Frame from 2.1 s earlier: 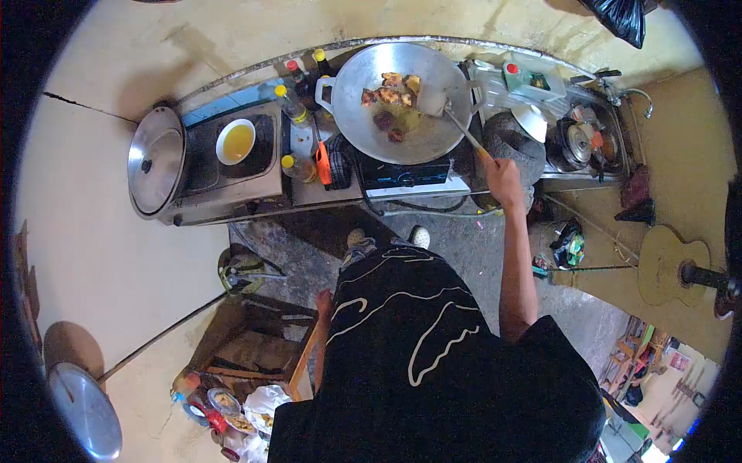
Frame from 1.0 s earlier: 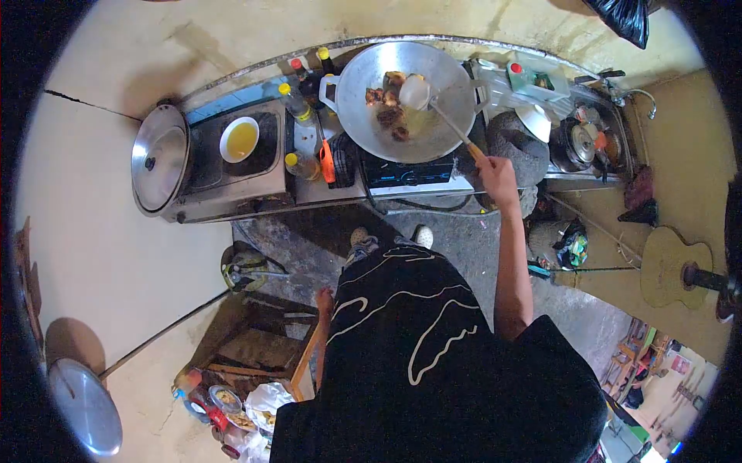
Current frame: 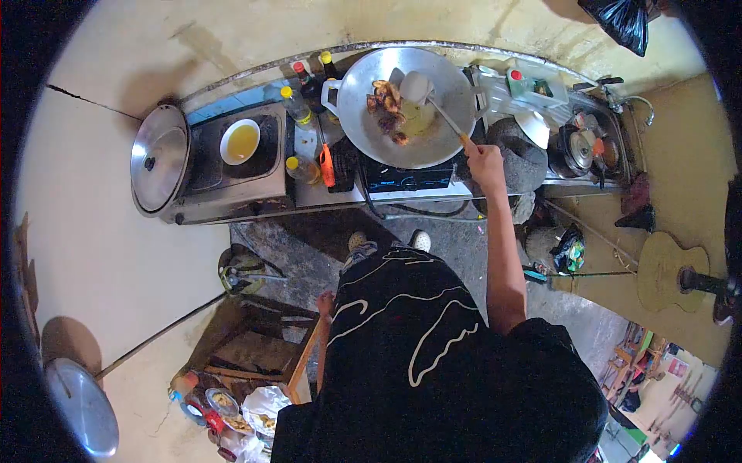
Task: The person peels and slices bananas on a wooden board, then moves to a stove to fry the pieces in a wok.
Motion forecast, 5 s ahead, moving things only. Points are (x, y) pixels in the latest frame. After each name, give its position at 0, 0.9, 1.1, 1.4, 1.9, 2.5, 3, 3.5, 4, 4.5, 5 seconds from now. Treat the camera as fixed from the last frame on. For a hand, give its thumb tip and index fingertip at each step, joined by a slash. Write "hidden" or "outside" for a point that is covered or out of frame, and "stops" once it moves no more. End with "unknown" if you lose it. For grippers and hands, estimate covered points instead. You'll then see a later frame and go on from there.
metal spatula with wooden handle: (444, 116) (435, 112) (432, 122) (430, 123) (457, 127) (452, 107) (435, 106) (425, 110) (429, 133) (434, 132) (436, 134)
right hand: (466, 140)/(472, 157) (460, 138)/(468, 154) (463, 143)/(471, 160) (462, 140)/(464, 159) (493, 145)/(487, 162) (473, 125)/(480, 143) (454, 122)/(457, 133) (461, 124)/(455, 136) (472, 157)/(469, 167) (471, 156)/(475, 172) (462, 159)/(470, 173)

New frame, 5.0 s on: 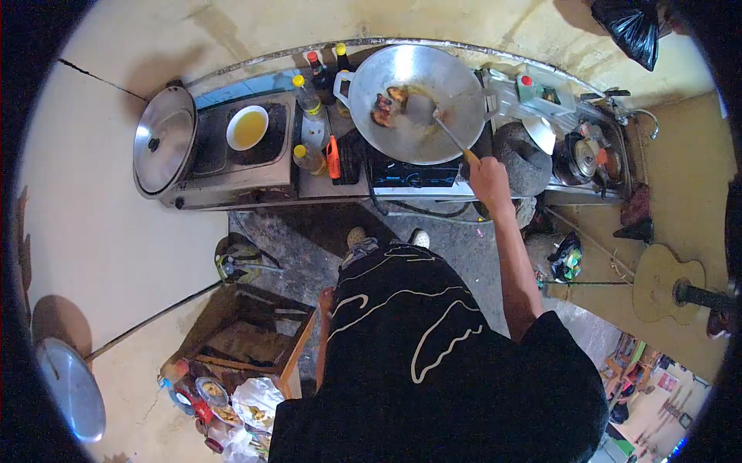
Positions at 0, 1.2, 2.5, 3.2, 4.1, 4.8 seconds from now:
metal spatula with wooden handle: (448, 131) (435, 146) (440, 143) (422, 118) (443, 102) (443, 132)
left hand: (333, 283)/(332, 282) (333, 282)/(333, 281) (330, 279)/(333, 282) (328, 280)/(326, 279) (325, 280)/(325, 278) (319, 292)/(319, 289)
right hand: (472, 157)/(479, 171) (476, 179)/(470, 193) (472, 175)/(476, 185) (449, 153)/(454, 163) (463, 143)/(472, 136) (472, 187)/(464, 186)

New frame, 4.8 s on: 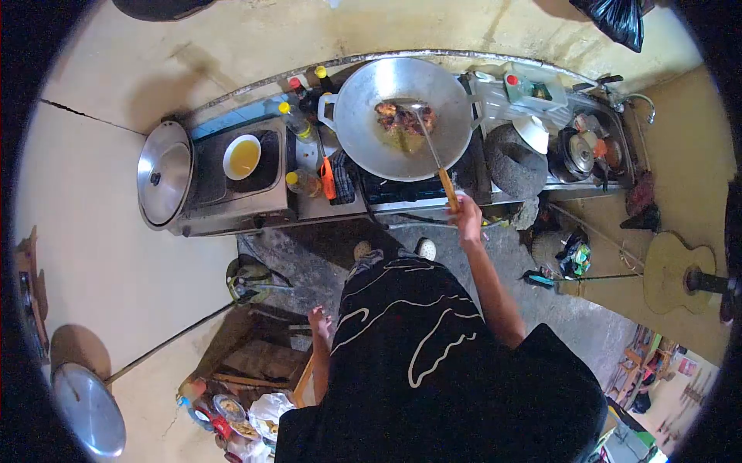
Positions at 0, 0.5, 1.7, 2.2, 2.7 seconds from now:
left hand: (326, 308)/(326, 305) (318, 320)/(318, 316) (343, 305)/(342, 303) (355, 345)/(352, 343) (392, 397)/(392, 395)
right hand: (462, 198)/(455, 198) (407, 209)/(417, 205) (476, 270)/(473, 274) (465, 255)/(463, 258) (428, 296)/(429, 294)

